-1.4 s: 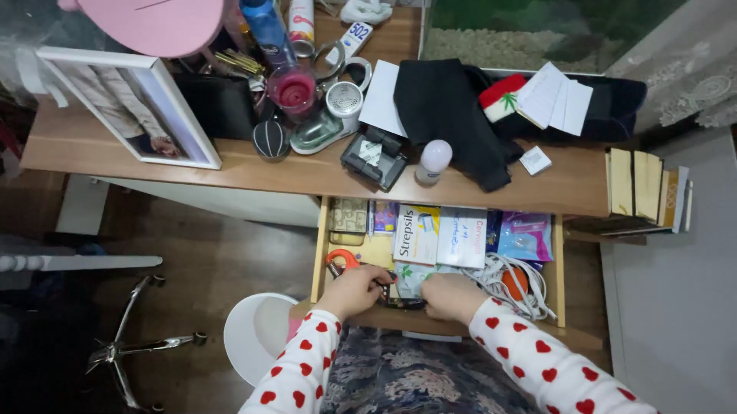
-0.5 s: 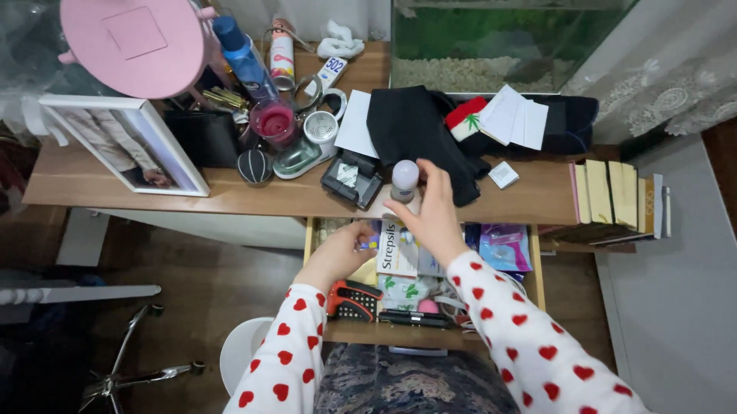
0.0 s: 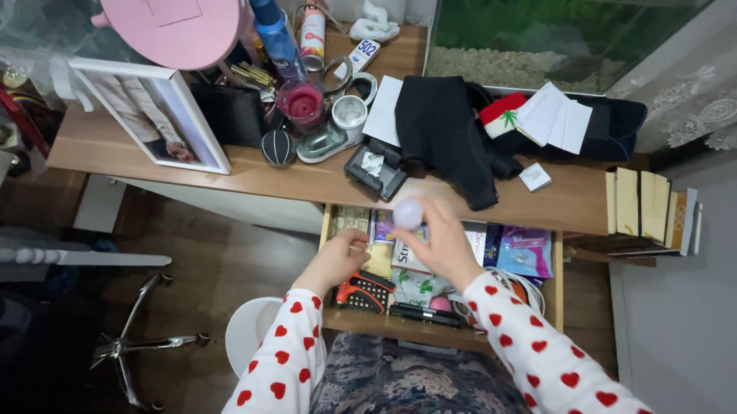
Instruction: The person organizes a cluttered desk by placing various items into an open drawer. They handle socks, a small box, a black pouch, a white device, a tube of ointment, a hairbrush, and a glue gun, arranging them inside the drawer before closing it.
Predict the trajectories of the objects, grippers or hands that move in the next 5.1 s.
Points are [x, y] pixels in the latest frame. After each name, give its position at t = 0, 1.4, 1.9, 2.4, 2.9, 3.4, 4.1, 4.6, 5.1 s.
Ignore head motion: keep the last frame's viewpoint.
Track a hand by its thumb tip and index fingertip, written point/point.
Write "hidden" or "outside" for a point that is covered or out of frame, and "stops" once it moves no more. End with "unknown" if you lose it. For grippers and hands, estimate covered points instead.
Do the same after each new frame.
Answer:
roll-on deodorant with lilac cap: [408, 216] [408, 304] stops
bunch of small white papers: [554, 117] [554, 117] [558, 109] [554, 113] [540, 120] [473, 237] [385, 267] [407, 238] [409, 253]
left hand: [368, 259]/[369, 242] [440, 233]/[443, 217] [511, 181]/[521, 165] [528, 135]/[510, 98] [518, 135]/[506, 128] [468, 238]/[462, 210] [410, 269]/[385, 244] [382, 266]/[387, 238] [394, 264]/[380, 230]
right hand: [390, 233]/[409, 204] [487, 170]/[494, 164] [552, 97]/[564, 136] [537, 133]/[584, 126] [558, 130]/[576, 132] [473, 207]/[484, 205] [386, 252]/[377, 265] [414, 236]/[420, 241] [411, 252]/[419, 257]

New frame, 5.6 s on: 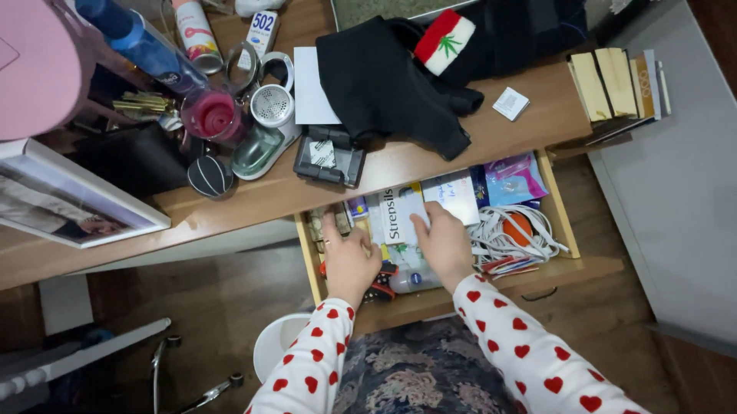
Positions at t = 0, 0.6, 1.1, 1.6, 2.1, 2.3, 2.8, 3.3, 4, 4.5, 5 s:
folded white paper sheet: [312, 87] [312, 87] [312, 87] [312, 87] [306, 81] [300, 52] [394, 148] [461, 225] [414, 216] [396, 217] [391, 215]
left hand: [375, 248]/[365, 248] [368, 247]/[358, 252] [382, 246]/[368, 239] [378, 245]/[372, 229] [339, 228]/[347, 204] [337, 217]/[341, 197] [321, 183]/[367, 183] [389, 227]/[389, 222] [397, 242]/[396, 228] [380, 226]/[346, 207] [350, 230]/[326, 211]
right hand: [413, 216]/[422, 212] [365, 204]/[370, 206] [372, 230]/[367, 237] [314, 141]/[311, 117] [321, 122]/[318, 117] [326, 83]/[322, 76] [442, 126]/[438, 113] [487, 204]/[487, 200] [433, 220]/[432, 219] [402, 215]/[413, 214] [405, 201]/[409, 199]

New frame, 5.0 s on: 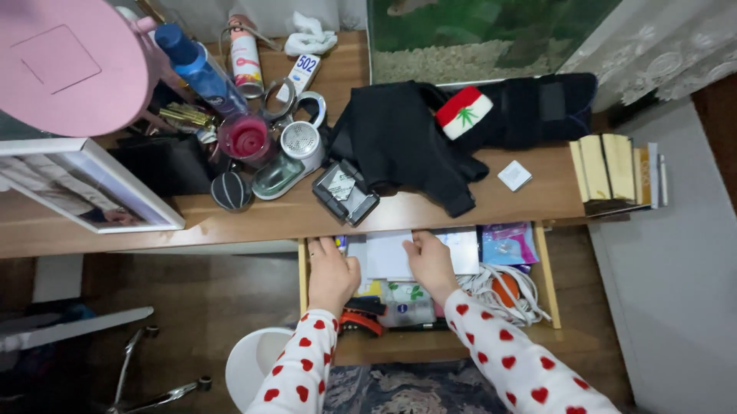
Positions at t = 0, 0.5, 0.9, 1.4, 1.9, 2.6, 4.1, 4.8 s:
wide black neoprene brace: [403, 140] [403, 140] [403, 140] [390, 135] [421, 152] [456, 143] [367, 294] [384, 299]
left hand: [348, 261]/[329, 239] [372, 264]/[330, 232] [378, 273]/[352, 240] [405, 252]/[403, 230] [358, 141]/[347, 156] [418, 119]/[411, 107] [364, 341]/[346, 265] [371, 333]/[356, 255]
right hand: [404, 244]/[408, 242] [378, 250]/[380, 255] [413, 199]/[426, 214] [417, 167]/[431, 155] [425, 168]/[431, 144] [474, 191]/[459, 140] [382, 333]/[361, 283] [425, 181]/[442, 156]

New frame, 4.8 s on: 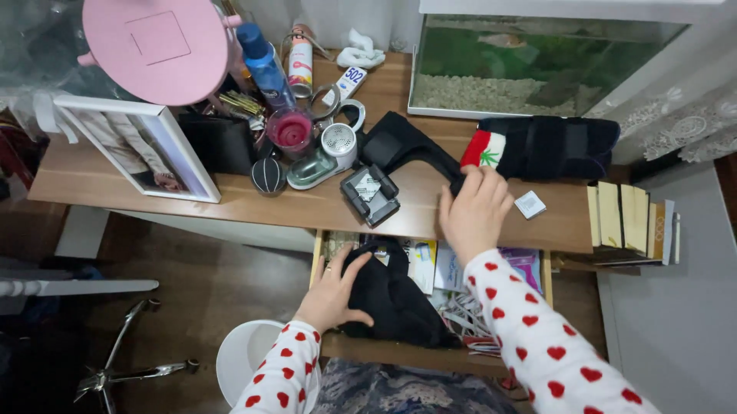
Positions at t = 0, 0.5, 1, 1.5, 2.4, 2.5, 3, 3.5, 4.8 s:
wide black neoprene brace: [389, 297] [395, 302] [404, 328] [427, 332] [423, 340] [423, 340] [423, 340] [423, 340] hidden
black brace with long strap: [412, 144] [424, 154] [410, 284] [401, 295] [414, 304] stops
black wrist splint with straps: [550, 148] [550, 148] [550, 148] [550, 148] [550, 148] [551, 148] [565, 154] [531, 202] [483, 315]
left hand: [372, 326]/[369, 251] [381, 284]/[362, 246] [373, 280]/[380, 251] [421, 352]/[437, 290] [440, 267]/[441, 261] [455, 261]/[454, 258] [424, 193]/[449, 199] [466, 225]/[446, 198] [442, 341]/[455, 290]
right hand: [445, 192]/[465, 171] [459, 220]/[477, 188] [509, 320]/[503, 289] [479, 344]/[479, 297] [561, 169]/[567, 185] [563, 148]/[562, 173] [570, 156]/[588, 170] [553, 207]/[556, 192] [449, 323]/[504, 281]

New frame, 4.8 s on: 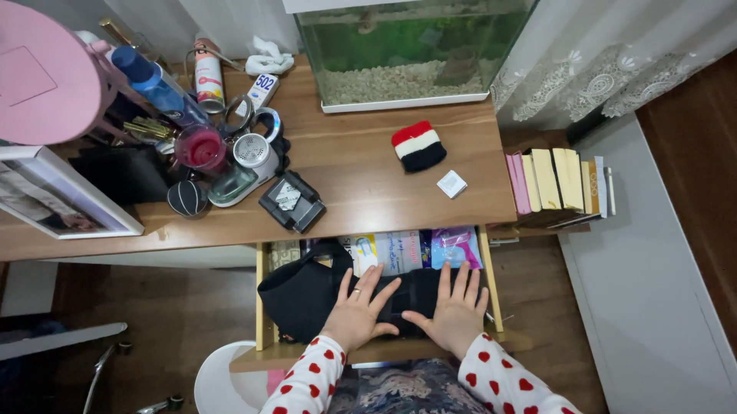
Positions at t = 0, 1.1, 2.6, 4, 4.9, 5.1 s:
red, white and black wristband: [418, 146] [370, 201] [348, 258] stops
small black plastic case: [293, 201] [293, 201] [371, 266] [444, 243] hidden hidden
left hand: [398, 331]/[398, 280] [348, 321]/[328, 267] [332, 269]/[339, 259] [410, 324]/[398, 283] [259, 251]/[261, 244] [256, 256]/[261, 250]
right hand: [402, 312]/[449, 262] [386, 215]/[390, 212] [363, 292]/[385, 247] [410, 244]/[471, 234] [238, 185]/[243, 128] [249, 183]/[250, 141]

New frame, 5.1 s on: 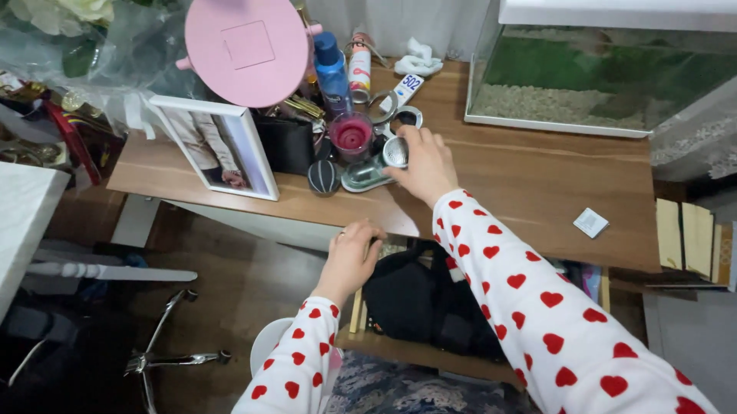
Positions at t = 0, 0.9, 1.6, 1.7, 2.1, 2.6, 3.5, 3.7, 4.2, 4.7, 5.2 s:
white lint remover: [379, 166] [417, 319] [404, 331] stops
small black ball with white lines: [324, 176] [324, 176] [324, 176] [324, 176] [396, 250] [441, 267] stops
metal handcuffs: [395, 113] [395, 113] [395, 113] [395, 113] [395, 113] [395, 113] [395, 113] [394, 114] [397, 134] [443, 117] [475, 153]
crumpled black glove: [403, 154] [403, 154] [403, 154] [403, 154] [403, 154] [403, 154] [403, 154] [403, 154] [404, 175] [425, 177] [425, 177]
left hand: [381, 243]/[383, 239] [371, 308]/[387, 278] [389, 320]/[381, 304] [390, 319]/[382, 304] [390, 305]/[382, 297] [412, 293]/[404, 281] [415, 225]/[380, 185] [418, 224]/[380, 181] [417, 222]/[381, 176] [393, 205]/[381, 168] [470, 170]/[473, 165]
right hand: [388, 173]/[400, 134] [420, 302]/[433, 299] [398, 297]/[433, 272] [386, 272]/[421, 232] [389, 273]/[390, 232] [433, 283]/[445, 254] [401, 157]/[402, 140] [398, 151]/[405, 131] [412, 170]/[427, 172] [487, 107]/[485, 128] [559, 132]/[549, 142]

